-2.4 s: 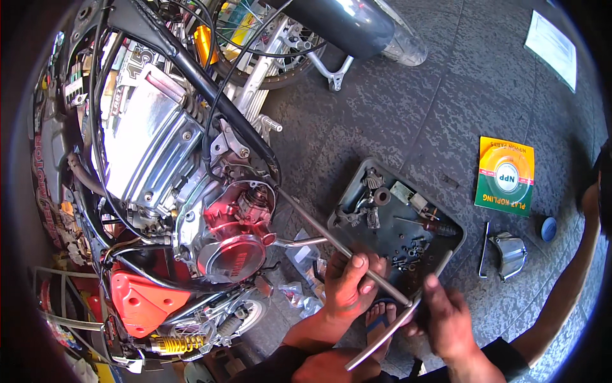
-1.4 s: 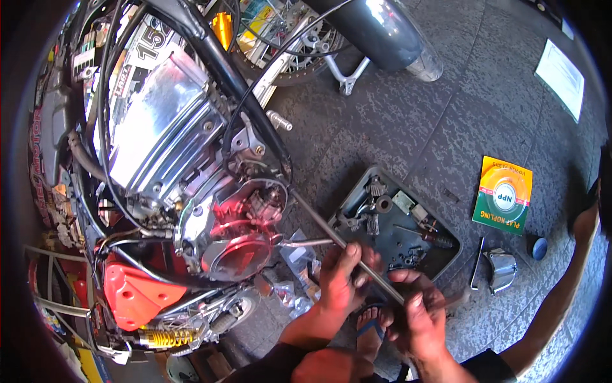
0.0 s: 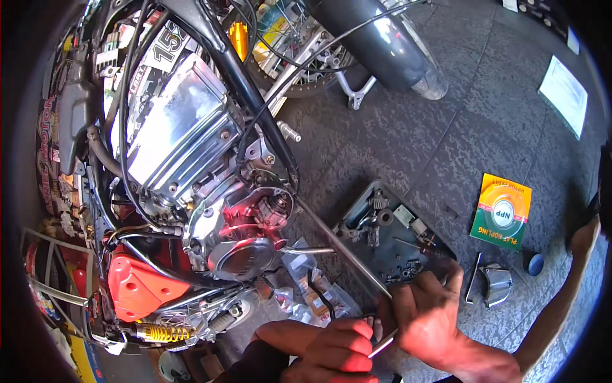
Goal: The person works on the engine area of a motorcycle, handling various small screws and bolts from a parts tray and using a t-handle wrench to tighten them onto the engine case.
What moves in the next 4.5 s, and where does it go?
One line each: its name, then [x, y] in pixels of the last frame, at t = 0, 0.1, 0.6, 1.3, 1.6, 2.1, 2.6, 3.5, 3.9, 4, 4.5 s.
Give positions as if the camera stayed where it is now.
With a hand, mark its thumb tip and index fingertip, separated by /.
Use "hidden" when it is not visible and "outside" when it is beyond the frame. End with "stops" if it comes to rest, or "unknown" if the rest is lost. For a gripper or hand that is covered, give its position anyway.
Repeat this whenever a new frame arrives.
steel T-handle wrench: [350, 258] [352, 260] [355, 263] [407, 224] [351, 268] [369, 301] [366, 299] [365, 289] [389, 339] stops
small bunch of steel bolts: hidden hidden hidden hidden hidden hidden hidden [341, 299] [302, 310] [297, 314] [291, 315]
left hand: outside/[374, 381] outside outside [344, 270]/[356, 270] [363, 271]/[367, 284] [364, 272]/[367, 283] [359, 269]/[362, 280] [322, 279]/[353, 279] [289, 304]/[308, 288] [284, 307]/[301, 292] [288, 309]/[293, 298]
right hand: [385, 304]/[396, 302] [381, 307]/[394, 306] [381, 315]/[395, 315] [430, 276]/[435, 269] [369, 311]/[374, 299] [312, 204]/[293, 186] [310, 205]/[298, 188] [399, 342]/[396, 337] outside outside outside

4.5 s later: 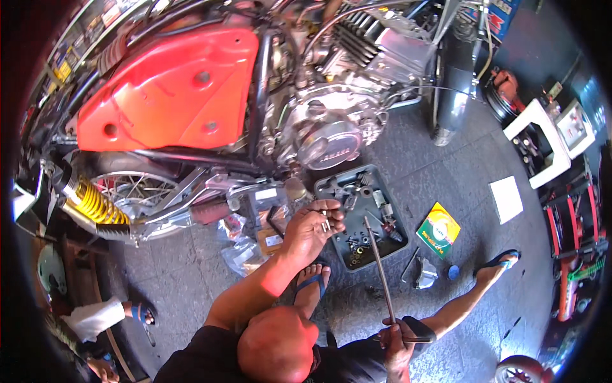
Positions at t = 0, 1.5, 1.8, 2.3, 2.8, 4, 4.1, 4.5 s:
steel T-handle wrench: [381, 269] [431, 289] [430, 284] [406, 247] [335, 244] [322, 215] [322, 215] [318, 210]
small bunch of steel bolts: [325, 222] hidden hidden [346, 207] [303, 204] hidden hidden hidden
left hand: [327, 214]/[338, 204] [386, 104]/[392, 104] [391, 108]/[398, 112] [344, 187]/[353, 196] [296, 185]/[316, 183] [285, 151]/[293, 153] [285, 151]/[295, 153] [345, 256]/[354, 270]
right hand: [398, 323]/[386, 323] [438, 339]/[424, 336] [431, 337]/[428, 330] [425, 324]/[415, 316] [374, 318]/[370, 308] [355, 285]/[347, 281] [352, 284]/[348, 278] [343, 286]/[317, 289]

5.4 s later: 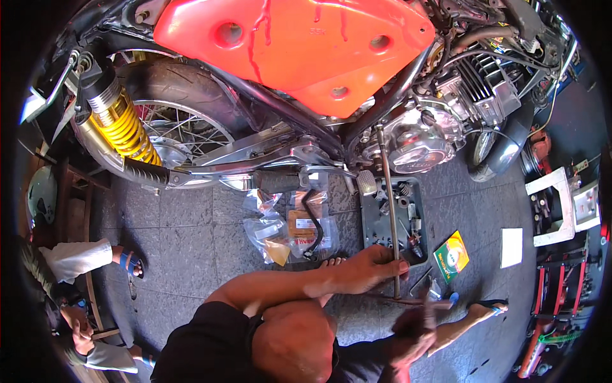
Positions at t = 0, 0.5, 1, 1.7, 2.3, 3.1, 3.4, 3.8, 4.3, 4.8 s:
steel T-handle wrench: [393, 217] [403, 214] [400, 214] [399, 214] [400, 214] [400, 211] [402, 219] [403, 210] [401, 208] [399, 206]
left hand: [410, 264]/[405, 278] [419, 250]/[416, 261] [410, 242]/[412, 252] [412, 235]/[414, 244] [414, 227]/[413, 240] [412, 211]/[412, 220] [385, 351]/[421, 321] [423, 373]/[447, 336] [453, 364]/[458, 330] [445, 276]/[450, 268]
right hand: [416, 310]/[409, 292] [361, 324]/[353, 324] [356, 320]/[353, 305] [400, 297]/[416, 287] [407, 275]/[416, 261] [387, 281]/[414, 260] [391, 276]/[399, 276] [403, 272]/[406, 279] [396, 258]/[394, 261] [409, 268]/[402, 267]

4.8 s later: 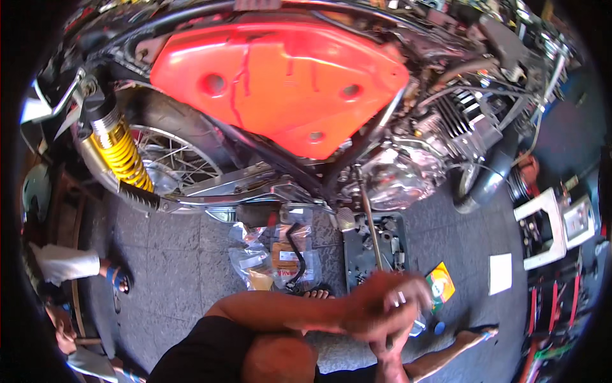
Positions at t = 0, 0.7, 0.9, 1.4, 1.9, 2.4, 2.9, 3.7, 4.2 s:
steel T-handle wrench: [375, 243] [372, 284] [385, 296] [422, 272] [429, 253] [449, 254] [469, 249] [364, 314] [391, 320]
small bunch of steel bolts: [398, 300] [401, 254] [401, 246] [402, 230] [406, 220] [440, 250] [481, 287] [422, 259] [348, 268]
left hand: [416, 309]/[422, 302] [364, 222]/[373, 236] [380, 235]/[384, 250] [410, 214]/[409, 225] [414, 201]/[415, 214] [467, 277]/[462, 268] [487, 296]/[473, 286] [412, 226]/[438, 238] [334, 239]/[366, 248]
right hand: [385, 301]/[378, 300] [378, 340]/[373, 336] [387, 344]/[381, 340] [421, 303]/[417, 302] [424, 278]/[421, 276] [432, 276]/[434, 269] [434, 279]/[435, 271] [360, 343]/[364, 344] [368, 342]/[375, 344]

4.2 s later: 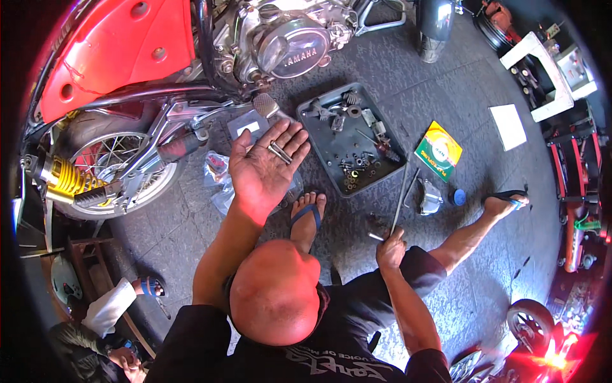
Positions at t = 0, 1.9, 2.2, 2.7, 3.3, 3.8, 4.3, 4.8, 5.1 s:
small bunch of steel bolts: [279, 152] [320, 205] [319, 205] [319, 208] [317, 206] [318, 206] [317, 208] hidden hidden
left hand: [246, 130]/[287, 121] [301, 175]/[334, 189] [299, 173]/[336, 192] [296, 173]/[335, 195] [293, 172]/[333, 193] [290, 171]/[331, 191] [309, 174]/[336, 194] [300, 162]/[309, 172] [313, 178]/[317, 186]
right hand: [386, 233]/[393, 233] [328, 202]/[324, 193] [331, 204]/[326, 194] [333, 207]/[328, 196] [329, 206]/[325, 193] [325, 204]/[322, 191] [320, 202]/[318, 195] [366, 212]/[368, 212] [377, 207]/[380, 209]

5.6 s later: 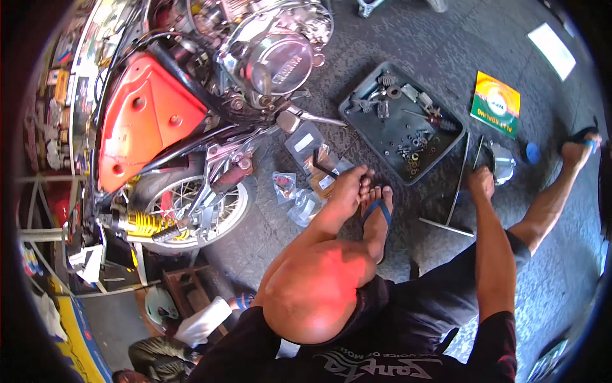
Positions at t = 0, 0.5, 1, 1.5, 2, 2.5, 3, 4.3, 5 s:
L-shaped hex key: [477, 155] [379, 117] [345, 83] [345, 73] [329, 65] [334, 77] [336, 76] [337, 76] [342, 77]
left hand: [371, 162]/[378, 169] [345, 96]/[353, 102] [299, 73]/[307, 71] [302, 70]/[312, 69] [305, 69]/[311, 64] [323, 66]/[328, 65] [320, 65]/[325, 65] [333, 63]/[339, 60] [328, 65]/[336, 59]
right hand: [478, 170]/[483, 176] [380, 140]/[380, 137] [348, 110]/[347, 107] [351, 111]/[348, 102] [349, 93]/[340, 104] [373, 89]/[377, 83] [376, 79]/[368, 94] [369, 86]/[369, 84] [372, 81]/[373, 85]

